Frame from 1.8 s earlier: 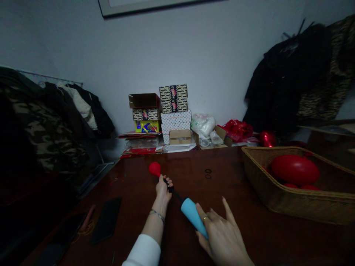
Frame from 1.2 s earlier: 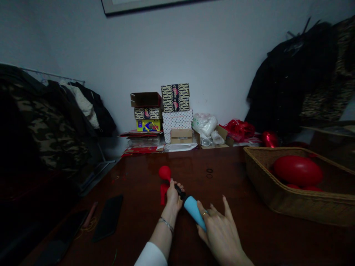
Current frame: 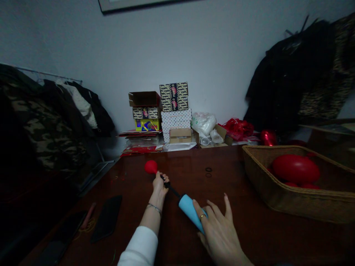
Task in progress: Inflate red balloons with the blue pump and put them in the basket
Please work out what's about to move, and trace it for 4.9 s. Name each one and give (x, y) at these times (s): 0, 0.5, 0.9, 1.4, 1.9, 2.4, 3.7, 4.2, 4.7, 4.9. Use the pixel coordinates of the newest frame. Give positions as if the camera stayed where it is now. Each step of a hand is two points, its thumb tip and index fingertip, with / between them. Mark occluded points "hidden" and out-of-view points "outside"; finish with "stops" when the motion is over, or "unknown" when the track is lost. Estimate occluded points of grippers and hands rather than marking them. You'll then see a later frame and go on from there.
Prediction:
red balloon: (151, 167) (164, 177) (161, 173) (149, 165) (162, 173) (159, 174) (161, 174) (148, 170) (161, 173) (163, 172)
left hand: (160, 171)/(161, 174) (173, 181)/(174, 186) (170, 180)/(172, 183) (158, 170)/(158, 173) (171, 180)/(173, 183) (169, 178)/(171, 183) (171, 179)/(173, 184) (158, 174)/(160, 177) (170, 179)/(172, 183) (173, 179)/(175, 183)
right hand: (198, 228)/(194, 201) (203, 222)/(195, 202) (200, 223)/(194, 202) (201, 226)/(195, 203) (202, 223)/(195, 201) (200, 222)/(193, 200) (200, 221)/(193, 200) (204, 231)/(197, 202) (203, 223)/(196, 201) (201, 219)/(195, 199)

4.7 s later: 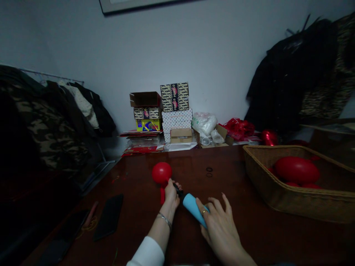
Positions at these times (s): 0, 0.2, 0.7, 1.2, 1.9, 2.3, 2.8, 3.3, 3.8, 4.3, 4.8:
red balloon: (162, 173) (164, 172) (153, 167) (153, 166) (157, 166) (144, 162) (147, 167) (153, 170) (142, 164) (160, 174) (155, 171)
blue hand pump: (192, 206) (191, 205) (187, 205) (189, 206) (186, 202) (186, 203) (186, 203) (186, 203) (187, 207) stops
left hand: (171, 178)/(173, 182) (174, 178)/(176, 183) (163, 173)/(165, 176) (163, 172)/(164, 177) (169, 172)/(170, 178) (156, 168)/(157, 172) (160, 173)/(162, 177) (166, 175)/(167, 180) (154, 169)/(154, 173) (171, 178)/(173, 184) (165, 176)/(167, 180)
right hand: (204, 221)/(197, 200) (202, 218)/(196, 198) (199, 220)/(193, 200) (200, 223)/(194, 201) (197, 217)/(191, 196) (198, 219)/(190, 199) (199, 218)/(190, 199) (197, 218)/(190, 199) (202, 224)/(192, 203) (202, 219)/(193, 200) (199, 220)/(191, 200)

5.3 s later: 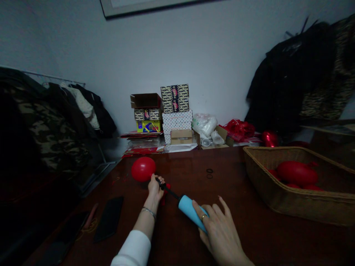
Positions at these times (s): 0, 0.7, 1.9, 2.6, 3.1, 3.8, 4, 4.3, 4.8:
red balloon: (143, 169) (158, 173) (161, 172) (143, 168) (146, 173) (155, 170) (149, 169) (143, 164) (160, 171)
left hand: (155, 173)/(156, 177) (170, 179)/(171, 184) (171, 180)/(173, 184) (155, 170)/(156, 174) (159, 175)/(161, 179) (167, 176)/(168, 181) (160, 172)/(161, 176) (156, 170)/(157, 173) (171, 178)/(173, 183)

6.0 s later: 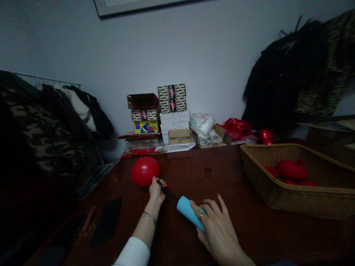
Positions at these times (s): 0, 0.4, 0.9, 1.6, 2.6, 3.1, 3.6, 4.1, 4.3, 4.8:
red balloon: (145, 171) (160, 174) (152, 171) (151, 178) (140, 168) (153, 175) (151, 173) (141, 171) (148, 171) (157, 173)
left hand: (156, 176)/(157, 179) (169, 181)/(171, 186) (159, 175)/(161, 179) (166, 180)/(167, 184) (155, 171)/(156, 175) (168, 179)/(170, 183) (165, 175)/(167, 180) (156, 172)/(158, 175) (158, 174)/(161, 178) (168, 178)/(170, 184)
right hand: (199, 226)/(191, 201) (197, 222)/(191, 200) (200, 224)/(191, 200) (198, 223)/(191, 201) (207, 225)/(195, 200) (200, 222)/(192, 199) (199, 223)/(191, 199) (208, 224)/(196, 200) (205, 223)/(194, 199) (197, 221)/(190, 200)

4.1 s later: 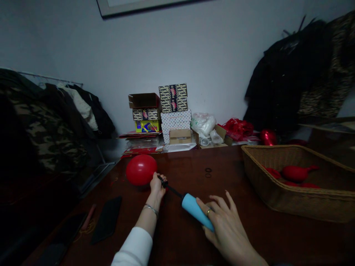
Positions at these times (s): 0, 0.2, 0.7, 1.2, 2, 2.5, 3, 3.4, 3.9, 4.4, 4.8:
red balloon: (141, 170) (149, 170) (157, 172) (151, 172) (151, 173) (152, 176) (135, 170) (147, 171) (155, 172) (142, 170) (144, 169)
blue hand pump: (192, 207) (190, 206) (187, 205) (186, 206) (187, 206) (186, 206) (187, 206) (187, 207) (185, 207) (187, 207) (187, 205)
left hand: (157, 172)/(158, 175) (159, 173)/(161, 177) (168, 178)/(171, 183) (161, 174)/(163, 179) (165, 177)/(168, 181) (165, 178)/(167, 182) (150, 172)/(152, 174) (158, 175)/(161, 179) (165, 178)/(167, 183) (152, 171)/(154, 174) (158, 172)/(161, 177)
right hand: (208, 224)/(196, 199) (205, 223)/(194, 199) (197, 220)/(190, 199) (201, 224)/(191, 200) (197, 221)/(191, 199) (194, 223)/(189, 200) (204, 225)/(191, 201) (201, 223)/(190, 200) (197, 222)/(189, 201) (204, 226)/(192, 201) (203, 222)/(191, 200)

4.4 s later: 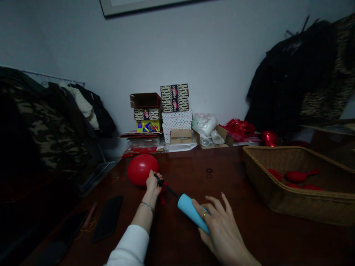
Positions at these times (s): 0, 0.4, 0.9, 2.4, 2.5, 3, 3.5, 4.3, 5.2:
red balloon: (143, 170) (145, 168) (157, 172) (156, 171) (159, 171) (148, 173) (138, 170) hidden (154, 170)
left hand: (153, 170)/(155, 173) (159, 171)/(162, 176) (169, 175)/(172, 181) (170, 177)/(172, 182) (169, 178)/(172, 183) (161, 174)/(163, 177) (153, 171)/(156, 175) unknown
right hand: (205, 227)/(193, 202) (204, 222)/(192, 200) (201, 220)/(192, 198) (199, 220)/(192, 199) (200, 220)/(192, 199) (204, 224)/(192, 200) (203, 223)/(192, 201) stops

